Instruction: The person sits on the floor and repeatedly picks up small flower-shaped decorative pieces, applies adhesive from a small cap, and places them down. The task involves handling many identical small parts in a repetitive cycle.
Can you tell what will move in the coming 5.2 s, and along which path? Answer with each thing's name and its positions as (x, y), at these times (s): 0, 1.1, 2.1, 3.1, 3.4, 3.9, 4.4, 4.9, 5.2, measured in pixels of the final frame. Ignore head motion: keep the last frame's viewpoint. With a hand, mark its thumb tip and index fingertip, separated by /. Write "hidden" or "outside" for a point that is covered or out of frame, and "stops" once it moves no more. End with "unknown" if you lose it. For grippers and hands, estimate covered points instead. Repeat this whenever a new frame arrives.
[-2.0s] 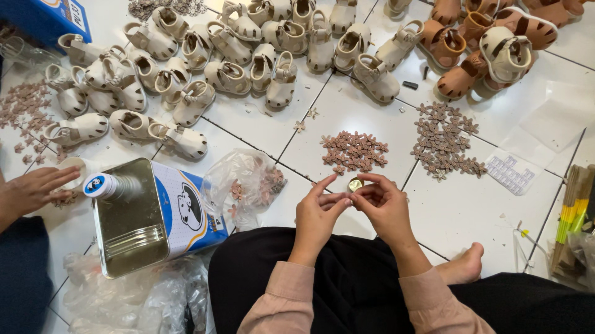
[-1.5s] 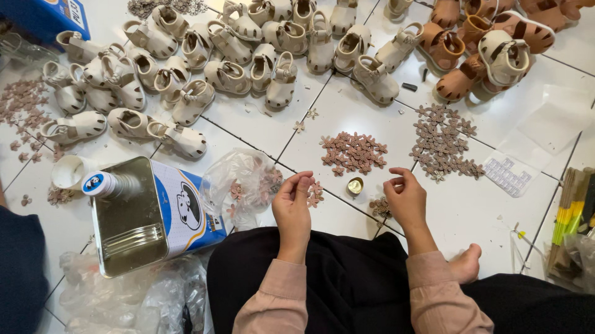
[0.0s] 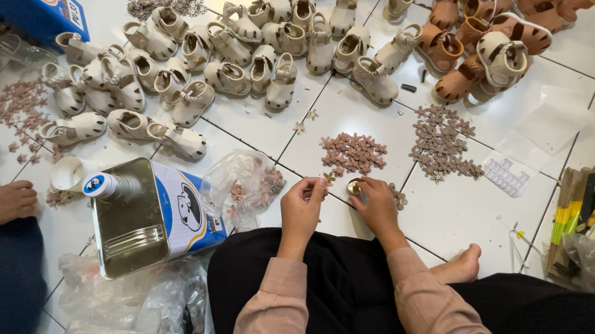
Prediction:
pink flower cutout: (324, 191) (343, 188) (341, 189) (341, 190) (340, 190) (340, 192) (343, 191) (346, 192) (347, 193)
left hand: (323, 180)/(325, 183) (336, 185)/(338, 180) (335, 187)/(332, 171) (336, 188)/(331, 172) (335, 188)/(332, 172) (336, 190)/(331, 172) (337, 192)/(330, 173) (339, 193)/(332, 174) (342, 192)/(332, 173)
right hand: (347, 195)/(353, 179) (380, 197)/(375, 183) (348, 209)/(342, 186) (349, 208)/(340, 189) (350, 207)/(341, 190) (356, 208)/(346, 192) (410, 183)/(415, 163) (389, 192)/(390, 170) (374, 189)/(385, 165)

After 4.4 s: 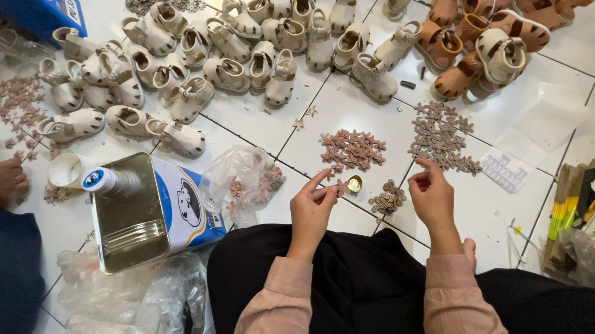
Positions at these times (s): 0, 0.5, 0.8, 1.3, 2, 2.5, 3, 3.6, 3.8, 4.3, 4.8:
pink flower cutout: (342, 187) (345, 189) (346, 190) (346, 192) (345, 188) (344, 190) (345, 189) (374, 171) stops
pink flower cutout: hidden hidden hidden hidden hidden hidden hidden hidden (315, 214) (317, 213) (331, 186)
tiny round brown flower center: hidden hidden (369, 182) (349, 188) (345, 188) (344, 190) (345, 189) (374, 171) (374, 171) (374, 171) hidden
left hand: (336, 188)/(329, 170) (339, 189)/(331, 171) (341, 188)/(332, 170) (344, 189)/(335, 170) (339, 186)/(335, 170) (344, 190)/(332, 172) (346, 190)/(332, 170) (325, 179)/(318, 167) (305, 176)/(311, 173) (301, 171)/(305, 166) (328, 185)/(331, 181)
right hand: (409, 180)/(414, 160) (388, 188)/(389, 167) (374, 185)/(384, 162) (352, 194)/(359, 176) (384, 189)/(383, 169) (388, 186)/(386, 169) (367, 189)/(367, 168) (389, 174)/(400, 161) (378, 184)/(382, 167) (317, 209)/(311, 181) (359, 189)/(362, 172)

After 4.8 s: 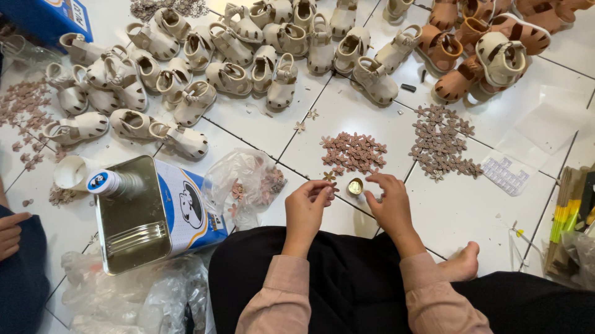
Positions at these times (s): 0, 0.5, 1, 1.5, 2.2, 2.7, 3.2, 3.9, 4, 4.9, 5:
left hand: (329, 187)/(332, 184) (327, 185)/(326, 181) (326, 184)/(326, 181) (329, 186)/(332, 181) (336, 186)/(331, 172) stops
right hand: (360, 191)/(363, 175) (347, 193)/(351, 180) (349, 191)/(354, 183) (366, 188)/(362, 173) (351, 207)/(343, 186) (345, 208)/(338, 182) (354, 202)/(353, 179) (349, 206)/(339, 186) stops

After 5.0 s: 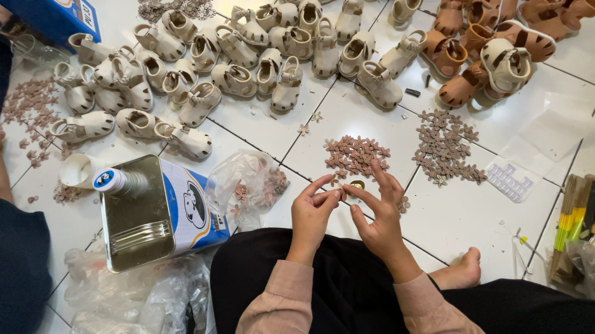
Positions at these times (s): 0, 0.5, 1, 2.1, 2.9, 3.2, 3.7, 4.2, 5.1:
tiny round brown flower center: hidden hidden hidden hidden (368, 187) (350, 188) (348, 193) (340, 192) (339, 193)
right hand: (352, 208)/(345, 188) (355, 209)/(346, 192) (357, 207)/(346, 191) (385, 194)/(387, 171) (372, 191)/(390, 169) (357, 193)/(371, 177) (352, 197)/(360, 179) (392, 191)/(398, 173) (388, 191)/(391, 174)

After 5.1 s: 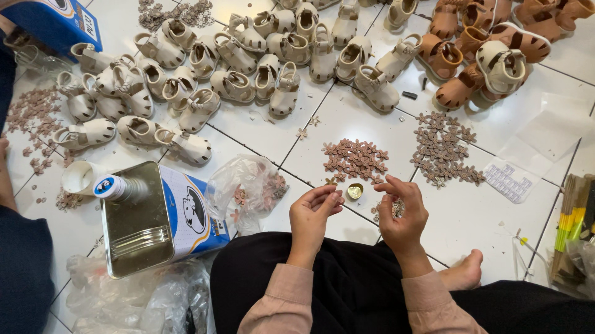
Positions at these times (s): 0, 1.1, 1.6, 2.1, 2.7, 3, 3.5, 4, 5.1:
small gold metal cap: (354, 191) (354, 191) (354, 191) (354, 191) (354, 191) (354, 191) (354, 192) (356, 193) (368, 190)
pink flower cutout: (331, 182) (331, 182) (331, 182) (331, 182) (330, 200) (329, 208) (332, 194) (336, 194) (337, 194)
left hand: (334, 194)/(336, 188) (343, 205)/(337, 189) (327, 192)/(326, 187) (301, 186)/(297, 171) (299, 187)/(302, 180) (307, 192)/(306, 176) (328, 194)/(331, 190) stops
right hand: (387, 194)/(389, 176) (348, 202)/(353, 184) (409, 182)/(424, 170) (334, 198)/(331, 177) (330, 208)/(319, 181) (328, 209)/(331, 180) (351, 199)/(357, 183) (350, 199)/(357, 187) (363, 195)/(364, 179)

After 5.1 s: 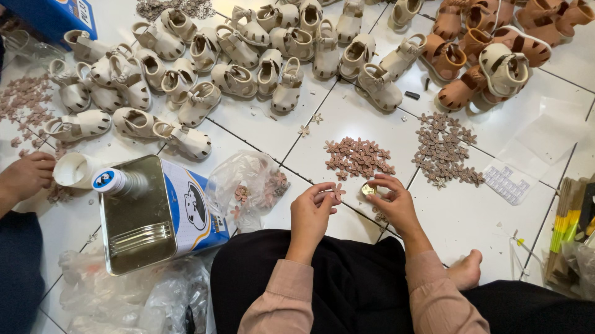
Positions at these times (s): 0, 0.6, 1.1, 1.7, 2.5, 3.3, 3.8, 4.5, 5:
pink flower cutout: (338, 192) (352, 190) (350, 190) (346, 192) stops
left hand: (331, 193)/(335, 186) (346, 192)/(344, 178) (343, 193)/(338, 178) (341, 193)/(337, 178) stops
right hand: (363, 194)/(364, 178) (390, 203)/(375, 187) (364, 206)/(353, 189) (356, 209)/(351, 191) (360, 210)/(348, 192) (357, 211)/(345, 193) (365, 208)/(355, 194) stops

